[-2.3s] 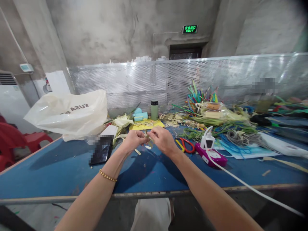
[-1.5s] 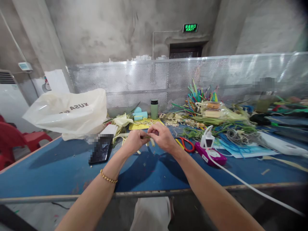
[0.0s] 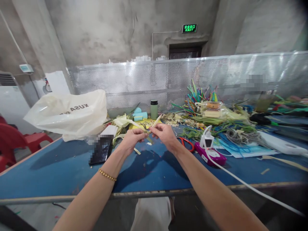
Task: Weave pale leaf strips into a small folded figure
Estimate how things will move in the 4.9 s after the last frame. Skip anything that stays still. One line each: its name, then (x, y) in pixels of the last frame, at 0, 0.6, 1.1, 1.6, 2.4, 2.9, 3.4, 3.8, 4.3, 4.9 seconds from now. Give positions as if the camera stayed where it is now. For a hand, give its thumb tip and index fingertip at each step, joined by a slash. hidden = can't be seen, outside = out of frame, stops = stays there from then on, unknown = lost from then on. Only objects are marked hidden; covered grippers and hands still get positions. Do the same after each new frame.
right hand: (149, 128)/(151, 131) (149, 131)/(150, 133) (148, 130)/(152, 135) (150, 130)/(152, 131) (151, 131)/(151, 129) (151, 129)/(153, 127) (148, 133)/(148, 134) (150, 135)/(150, 136) (151, 128)/(150, 130) (151, 131)/(151, 133)

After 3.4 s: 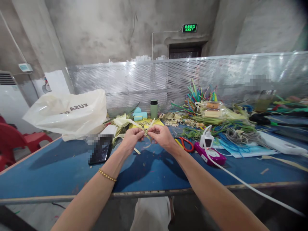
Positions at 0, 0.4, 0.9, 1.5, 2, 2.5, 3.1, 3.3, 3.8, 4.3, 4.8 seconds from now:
left hand: (147, 132)/(145, 136) (148, 134)/(147, 137) (150, 135)/(146, 135) (152, 137)/(150, 136) (153, 138)/(151, 138) (153, 138)/(153, 138) (148, 131)/(147, 133) (148, 132)/(147, 135) (145, 129)/(145, 130) (147, 131)/(145, 134) (145, 131)/(142, 134)
right hand: (148, 133)/(148, 133) (150, 135)/(150, 136) (151, 128)/(150, 130) (151, 131)/(151, 133) (150, 130)/(150, 132) (148, 131)/(148, 132) (148, 128)/(152, 134) (149, 126)/(154, 132) (145, 131)/(146, 137) (146, 136)/(149, 137) (146, 134)/(148, 136)

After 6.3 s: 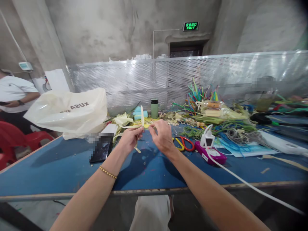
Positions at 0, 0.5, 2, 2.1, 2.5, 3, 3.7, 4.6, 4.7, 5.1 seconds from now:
pale leaf strip weaving: (144, 128) (142, 130) (149, 132) stops
left hand: (145, 128)/(144, 129) (143, 127)/(141, 125) (152, 135)/(149, 131) (152, 135)/(148, 131) (151, 133)/(147, 136) (151, 135)/(145, 136) (152, 137)/(146, 139) stops
right hand: (150, 127)/(150, 129) (143, 135)/(143, 138) (148, 129)/(150, 131) (148, 129)/(150, 131) (148, 130)/(151, 126) (147, 130)/(149, 128) (149, 129)/(152, 125) (147, 131)/(149, 135) stops

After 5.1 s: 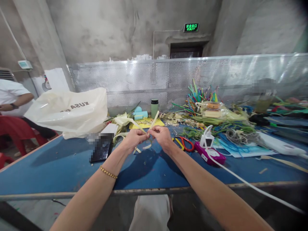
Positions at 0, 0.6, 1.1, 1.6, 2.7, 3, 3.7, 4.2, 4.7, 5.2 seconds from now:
pale leaf strip weaving: (148, 133) (149, 134) (150, 136) (148, 131) (146, 130) (147, 130) (147, 129) (148, 128) (150, 127) (150, 127)
left hand: (153, 136)/(147, 140) (153, 139)/(150, 142) (154, 140)/(148, 144) (149, 132)/(146, 135) (146, 130)/(144, 131) unknown
right hand: (148, 131)/(150, 135) (148, 132)/(150, 135) (148, 131)/(151, 136) (151, 125)/(153, 133) (146, 132)/(149, 133) (148, 133)/(150, 132) (148, 130)/(149, 131) (149, 129)/(149, 130) (151, 126)/(152, 130) (152, 126)/(152, 129)

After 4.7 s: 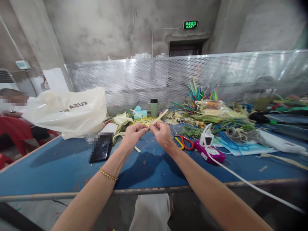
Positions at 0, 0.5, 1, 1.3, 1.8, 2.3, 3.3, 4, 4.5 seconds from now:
pale leaf strip weaving: (149, 126) (149, 126) (149, 128) (149, 128) (147, 127) (150, 132) (152, 133) (147, 129) (148, 129)
left hand: (149, 129)/(148, 130) (150, 127)/(149, 131) (151, 129)/(149, 132) (150, 129)/(149, 131) (147, 129)/(146, 130) (152, 134)/(152, 137) (156, 136)/(152, 138) (148, 129)/(148, 133) (147, 131)/(148, 128)

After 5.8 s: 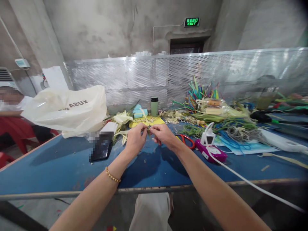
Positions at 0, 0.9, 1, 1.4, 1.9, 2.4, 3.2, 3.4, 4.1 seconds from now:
right hand: (149, 130)/(150, 134) (151, 131)/(151, 132) (151, 130)/(151, 132) (151, 128)/(151, 130) (153, 124)/(154, 127) (149, 130)/(150, 133) (150, 130)/(152, 133) (152, 128)/(152, 130) (149, 131)/(150, 134)

